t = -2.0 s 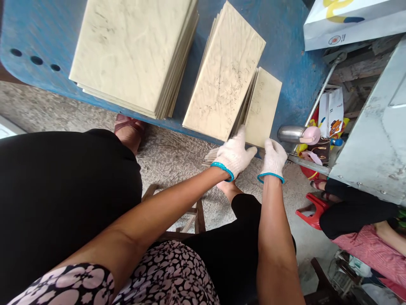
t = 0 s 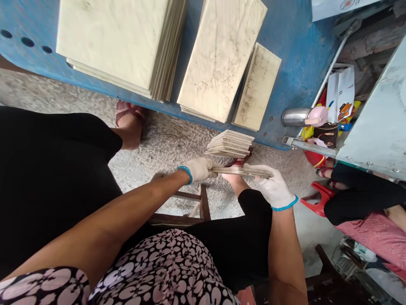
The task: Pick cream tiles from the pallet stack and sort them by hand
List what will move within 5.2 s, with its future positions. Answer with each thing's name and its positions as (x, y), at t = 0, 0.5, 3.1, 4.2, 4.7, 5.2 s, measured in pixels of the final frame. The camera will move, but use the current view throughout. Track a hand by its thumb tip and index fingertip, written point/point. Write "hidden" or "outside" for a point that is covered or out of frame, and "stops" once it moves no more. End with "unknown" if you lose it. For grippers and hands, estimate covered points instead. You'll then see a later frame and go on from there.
bunch of small cream tiles: (242, 171) (226, 169) hidden hidden hidden hidden
bunch of small cream tiles with dark marks: (258, 87) (258, 87) (258, 87) (266, 89) (267, 95) (294, 118)
left hand: (215, 176)/(220, 172) (210, 170)/(209, 166) (244, 133)/(242, 109) (258, 132)/(248, 110) (256, 129)/(248, 115) (274, 138)/(265, 135)
right hand: (253, 177)/(250, 167) (230, 176)/(227, 168) unknown

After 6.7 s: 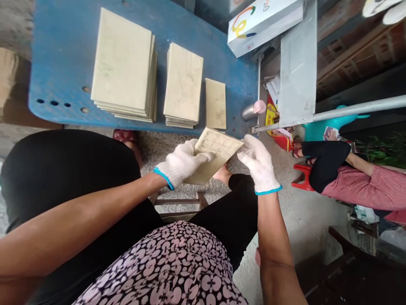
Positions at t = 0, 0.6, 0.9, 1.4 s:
bunch of small cream tiles with dark marks: (213, 155) (217, 165) (206, 171) (210, 155)
left hand: (211, 156)/(205, 149) (209, 170)/(212, 161) (194, 167)/(197, 152) (194, 160)/(197, 154)
right hand: (239, 153)/(244, 137) (224, 169)/(224, 161) (221, 173)/(220, 169) (213, 167)/(213, 165)

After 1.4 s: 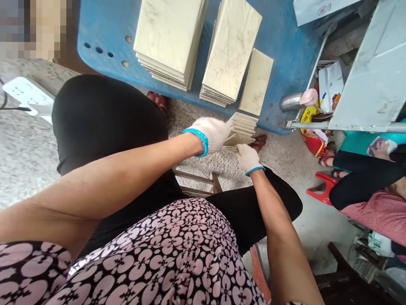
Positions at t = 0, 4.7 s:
bunch of small cream tiles: (256, 82) (245, 159)
right hand: (236, 153)/(235, 151) (258, 152)/(252, 154)

